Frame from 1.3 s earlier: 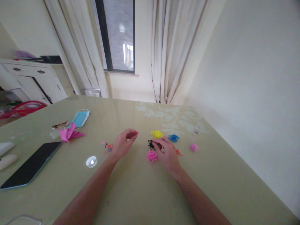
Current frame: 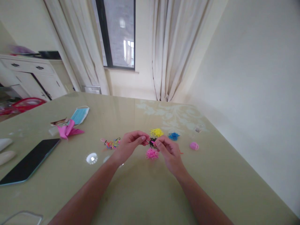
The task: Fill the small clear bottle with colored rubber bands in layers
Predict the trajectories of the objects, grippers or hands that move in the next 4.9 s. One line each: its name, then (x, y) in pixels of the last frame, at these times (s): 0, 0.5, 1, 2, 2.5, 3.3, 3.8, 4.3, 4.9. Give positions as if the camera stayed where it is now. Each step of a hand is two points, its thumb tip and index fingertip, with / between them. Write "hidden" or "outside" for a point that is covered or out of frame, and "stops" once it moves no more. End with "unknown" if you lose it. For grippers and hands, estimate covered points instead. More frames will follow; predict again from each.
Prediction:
pink rubber band: hidden hidden hidden (126, 136) (149, 141) (151, 143) (151, 139) (158, 140) (151, 150)
left hand: (146, 135)/(148, 138) (116, 138)/(120, 137) (117, 139)/(120, 141) (124, 134)/(125, 135) (146, 141)/(147, 142) (147, 142)/(148, 142) (147, 140)/(148, 138) (120, 142)/(121, 144) (119, 137)/(122, 137)
right hand: (157, 141)/(155, 148) (159, 140)/(158, 149) (153, 145)/(153, 149) (153, 148)/(151, 148) (150, 145)/(150, 145) (155, 144)/(154, 146) (156, 142)/(153, 143) (161, 140)/(158, 143) (151, 147)/(150, 149)

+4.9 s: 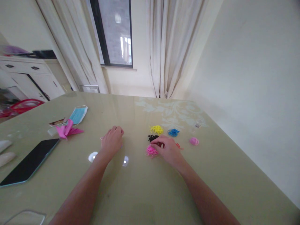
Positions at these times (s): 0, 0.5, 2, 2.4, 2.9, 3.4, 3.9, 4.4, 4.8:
pink rubber band: hidden hidden (151, 138) (157, 137) (152, 144) hidden hidden hidden hidden
red rubber band: hidden hidden hidden hidden hidden (147, 137) (152, 141) (166, 136) (171, 138)
left hand: (119, 135)/(121, 135) (119, 136)/(121, 138) (149, 139)/(148, 137) (121, 137)/(123, 136) (120, 135)/(120, 138) (146, 137)/(146, 137) (150, 142)/(152, 142) (119, 145)/(120, 143) (119, 142)/(120, 143)
right hand: (151, 144)/(150, 145) (152, 146)/(150, 148) (155, 139)/(152, 138) (160, 134)/(156, 138) (153, 142)/(153, 144) (152, 144)/(152, 143) (153, 140)/(151, 143) (169, 131)/(166, 140) (174, 132)/(172, 142)

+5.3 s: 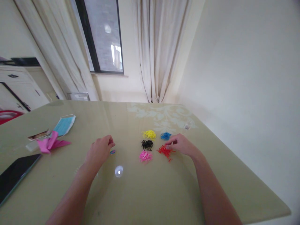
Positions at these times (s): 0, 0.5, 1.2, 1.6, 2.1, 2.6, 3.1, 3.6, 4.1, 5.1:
pink rubber band: hidden (143, 147) (146, 148) (146, 149) (144, 145) (145, 146) (150, 144) (146, 151) hidden hidden
left hand: (112, 142)/(111, 145) (142, 146)/(141, 146) (144, 148)/(142, 147) (144, 148)/(145, 147) (143, 145)/(142, 145) (143, 144)/(142, 146) (110, 144)/(112, 145) (108, 142)/(109, 143) (108, 141)/(109, 141) (111, 138)/(114, 137)
right hand: (166, 146)/(165, 145) (144, 148)/(144, 146) (145, 146)/(145, 150) (145, 146)/(145, 152) (146, 144)/(145, 147) (147, 144)/(145, 146) (153, 141)/(149, 145) (146, 150)/(145, 152) (148, 149)/(147, 150) (148, 148)/(146, 149)

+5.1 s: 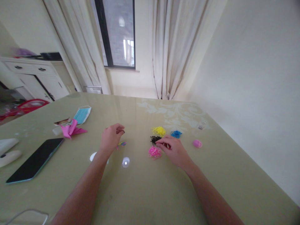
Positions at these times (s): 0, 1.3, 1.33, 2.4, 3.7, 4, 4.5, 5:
left hand: (122, 131)/(124, 130) (123, 131)/(125, 133) (125, 131)/(127, 132) (155, 142)/(154, 143) (156, 143)/(156, 140) (156, 142)/(155, 141) (155, 141)/(154, 141) (150, 139)/(149, 139)

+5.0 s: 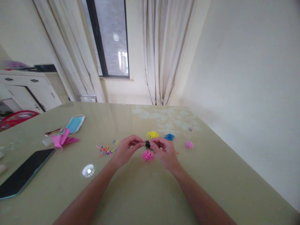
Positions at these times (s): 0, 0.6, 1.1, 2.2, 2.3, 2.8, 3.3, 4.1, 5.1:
black rubber band: (148, 143) (154, 142) (153, 142) hidden hidden hidden hidden hidden hidden
yellow rubber band: (117, 142) hidden hidden (134, 140) (138, 142) (147, 145) (154, 143) (151, 137) hidden
blue rubber band: (117, 149) (117, 149) (117, 149) (117, 149) (117, 149) (117, 149) (117, 149) (140, 138) (150, 141)
left hand: (144, 143)/(143, 144) (121, 140)/(123, 142) (124, 137)/(128, 138) (133, 138)/(133, 135) (138, 140)/(138, 138) (144, 140)/(145, 139) (113, 140)/(115, 141) (141, 139)/(141, 138) (119, 148)/(122, 145)

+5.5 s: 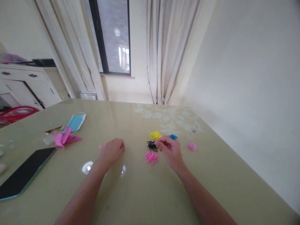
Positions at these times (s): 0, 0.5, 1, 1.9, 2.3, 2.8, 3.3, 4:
blue rubber band: (156, 143) (156, 144) (160, 143) (166, 137) hidden hidden hidden hidden
pink rubber band: hidden hidden (135, 141) (148, 143) (151, 146) (156, 153) (152, 154) hidden
blue rubber band: hidden hidden hidden hidden hidden (125, 148) (127, 146) (151, 149)
left hand: (121, 147)/(122, 149) (123, 142)/(123, 143) (135, 140)/(135, 141) (149, 143)/(147, 143) (150, 145)/(149, 144) (122, 147)/(123, 145) (123, 147)/(126, 147) (149, 144)/(149, 144)
right hand: (155, 142)/(155, 145) (157, 142)/(155, 141) (161, 142)/(160, 140) (165, 135)/(164, 136) (154, 146)/(153, 146) (157, 153)/(157, 152) (152, 153)/(150, 154) (151, 153)/(153, 151)

